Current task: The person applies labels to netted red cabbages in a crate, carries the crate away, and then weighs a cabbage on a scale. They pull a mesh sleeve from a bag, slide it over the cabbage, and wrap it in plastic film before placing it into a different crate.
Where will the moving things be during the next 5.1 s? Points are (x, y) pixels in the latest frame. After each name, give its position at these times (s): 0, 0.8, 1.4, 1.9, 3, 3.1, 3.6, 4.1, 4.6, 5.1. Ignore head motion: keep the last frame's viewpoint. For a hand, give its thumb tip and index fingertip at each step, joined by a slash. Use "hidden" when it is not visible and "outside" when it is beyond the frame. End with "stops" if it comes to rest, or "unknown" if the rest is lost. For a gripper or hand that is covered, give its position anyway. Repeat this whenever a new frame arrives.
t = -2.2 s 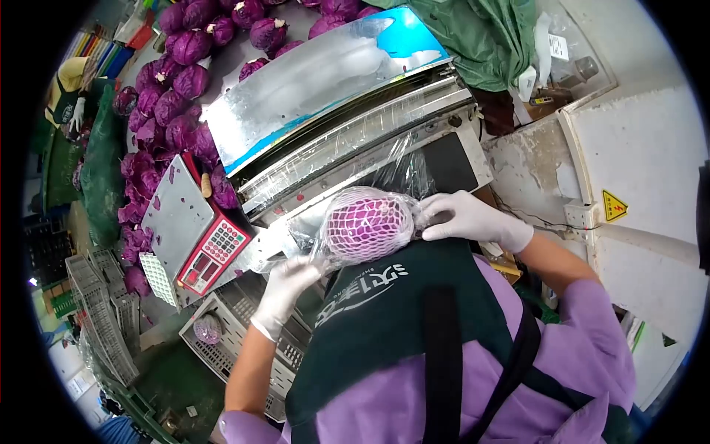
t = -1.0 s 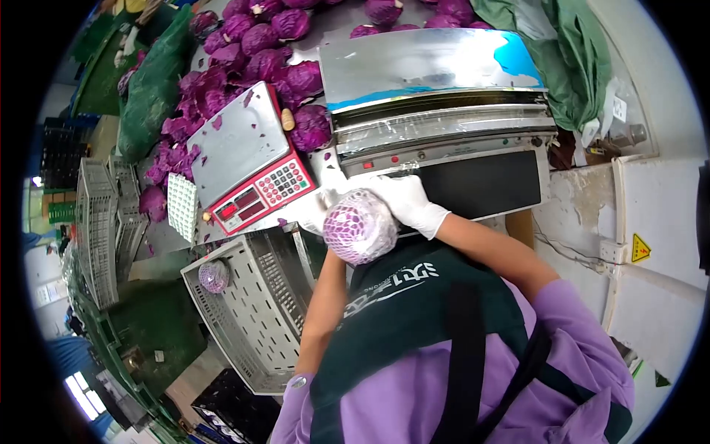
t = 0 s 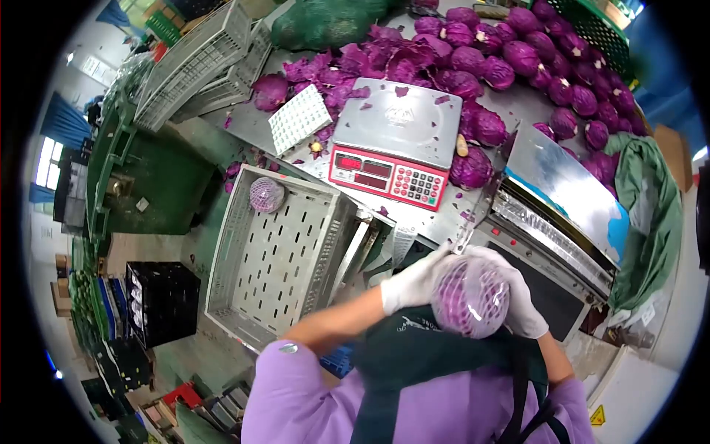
red cabbage in net and film: (470, 295) (252, 228) (258, 231) (251, 223) (252, 221) (251, 221) hidden hidden hidden (254, 226)
red cabbage: hidden hidden hidden hidden hidden hidden (532, 68) (543, 59) (540, 52) (504, 100)
white mesh sleeve: hidden hidden hidden hidden hidden hidden hidden hidden (644, 197) (636, 220)
left hand: (455, 256)/(476, 259) (240, 230)/(239, 227) (240, 237)/(249, 237) (263, 227)/(233, 226) (263, 215)/(242, 226) (260, 216)/(231, 227) (444, 54)/(410, 27) (537, 74)/(532, 34) (536, 43)/(531, 44) (507, 101)/(514, 95)
right hand: (490, 271)/(468, 255) (404, 224)/(395, 221) (415, 241)/(408, 244) (414, 244)/(407, 248) (449, 252)/(440, 254) (454, 252)/(445, 252) (597, 214)/(587, 208) (647, 203)/(644, 202) (646, 204)/(644, 202) (648, 252)/(648, 245)

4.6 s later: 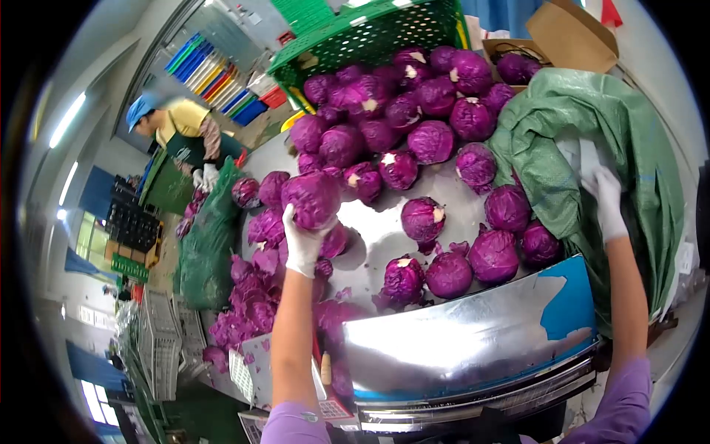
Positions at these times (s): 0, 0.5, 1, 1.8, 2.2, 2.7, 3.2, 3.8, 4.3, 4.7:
red cabbage: (312, 200) (288, 358) (266, 385) (277, 382) (277, 382) (277, 382) (277, 382) (277, 382) (336, 438) (392, 402)
white mesh sleeve: (588, 161) (587, 271) (422, 397) outside outside outside (295, 442) (263, 425) outside outside
left hand: (292, 208)/(303, 195) (277, 378)/(286, 354) (270, 402)/(243, 391) (280, 433)/(268, 416) outside/(271, 431) outside outside (265, 414)/(274, 399) (290, 432)/(295, 433) (368, 443)/(367, 421)
right hand: (597, 170)/(593, 165) (630, 298)/(628, 280) (495, 420)/(492, 405) (298, 443)/(297, 439) outside/(288, 440) outside (272, 421)/(279, 415) (237, 434)/(240, 428) outside (392, 423)/(383, 422)

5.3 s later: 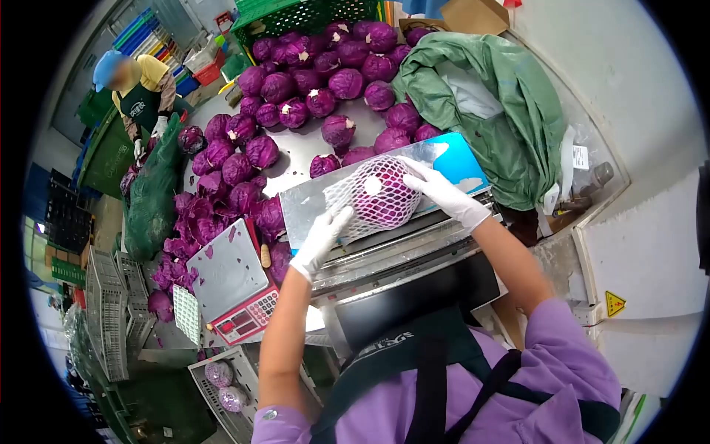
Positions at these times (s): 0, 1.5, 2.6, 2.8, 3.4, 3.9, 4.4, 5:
red cabbage: (384, 194) (386, 196) (387, 325) (378, 326) (382, 328) (368, 345) (345, 347) (344, 340)
white mesh sleeve: (374, 198) (383, 191) (388, 327) (380, 329) (382, 333) (369, 348) (344, 349) (344, 342)
clear plastic film: hidden (390, 199) (392, 327) (387, 328) (385, 332) (372, 347) (350, 346) (350, 337)
left hand: (344, 209)/(347, 206) (362, 226)/(355, 178) (326, 352)/(330, 354) (316, 344)/(323, 343) (312, 340)/(321, 342) (276, 350)/(286, 354) (272, 348)/(280, 352) (302, 318)/(308, 321)
right hand: (405, 177)/(401, 158) (418, 203)/(401, 156) (472, 276)/(463, 277) (443, 312)/(441, 302) (434, 283)/(433, 291) (439, 289)/(447, 286) (413, 298)/(414, 311) (380, 297)/(381, 293)

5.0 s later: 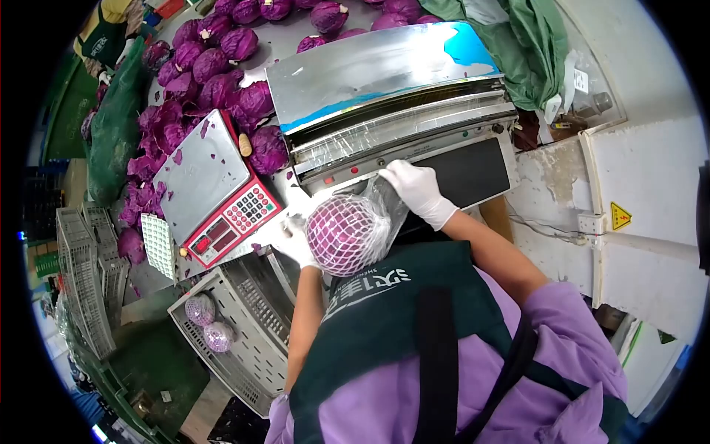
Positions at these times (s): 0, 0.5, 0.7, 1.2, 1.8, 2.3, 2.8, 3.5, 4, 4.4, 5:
red cabbage: (345, 234) (325, 275) (334, 301) (350, 261) (237, 372) (237, 362) (236, 363) (236, 363) (236, 363) (236, 363) hidden
white mesh sleeve: (347, 234) (327, 274) (336, 301) (350, 261) (237, 372) (237, 362) (236, 363) (236, 363) (236, 363) (236, 363) hidden
clear plastic film: (355, 228) (321, 261) (336, 286) (357, 249) (242, 368) (241, 360) (227, 363) (227, 363) (227, 363) (227, 363) hidden
red cabbage: (211, 65) (211, 65) (211, 65) (211, 65) (211, 65) (211, 65) (211, 65) (211, 57) (167, 71) (172, 109) (193, 114)
left hand: (289, 218)/(296, 221) (299, 197)/(302, 201) (345, 233)/(344, 225) (308, 245)/(334, 233) (235, 380)/(242, 376) (228, 364)/(243, 374) (154, 144)/(141, 148) (222, 65)/(196, 53) (145, 90)/(179, 60) (144, 139)/(171, 113) (205, 130)/(170, 130)
right hand: (388, 176)/(388, 172) (318, 229)/(320, 219) (306, 266)/(295, 251) (295, 219)/(287, 261) (279, 241)/(284, 245) (291, 237)/(293, 240) (338, 180)/(331, 176) (400, 87)/(389, 87) (402, 63)/(390, 71) (393, 78)/(382, 83) (487, 19)/(492, 20)

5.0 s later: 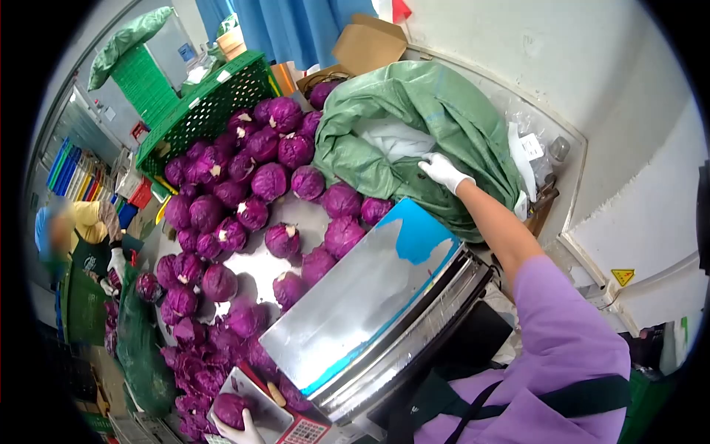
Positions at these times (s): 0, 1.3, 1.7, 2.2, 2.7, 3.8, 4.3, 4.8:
green woven bag of sleeves: (416, 139) (427, 140) (429, 134) (417, 124) (403, 120) (387, 152) (384, 135) (440, 109)
left hand: (244, 411)/(215, 412) (253, 350)/(220, 345) (373, 169)/(364, 157) (371, 122)/(332, 115) (326, 108)/(292, 104) (298, 124)/(309, 126) (306, 91)/(294, 98) (419, 190)/(427, 126)
right hand: (420, 164)/(424, 157) (443, 129)/(437, 112) (423, 121)/(427, 95) (466, 72)/(467, 51) (470, 63)/(456, 58) (421, 79)/(429, 81) (438, 205)/(424, 169) (475, 150)/(472, 137)

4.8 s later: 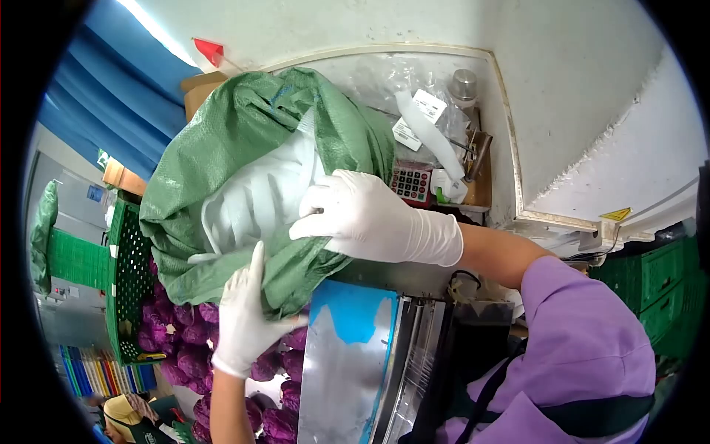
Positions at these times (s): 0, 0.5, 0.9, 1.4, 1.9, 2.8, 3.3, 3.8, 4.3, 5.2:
green woven bag of sleeves: (266, 189) (207, 201) (243, 201) (255, 203) (266, 208) (253, 224) stops
white mesh sleeve: hidden hidden hidden hidden (358, 179) outside outside outside outside outside
left hand: (301, 317)/(256, 245) (165, 284)/(130, 285) (277, 328)/(257, 302) (285, 302)/(267, 261) (283, 303)/(269, 273) outside/(335, 432) outside outside outside outside
right hand: (324, 242)/(306, 235) (277, 164)/(245, 154) (327, 218)/(298, 179) (331, 185)/(329, 137) (369, 175)/(370, 167) outside outside outside outside outside

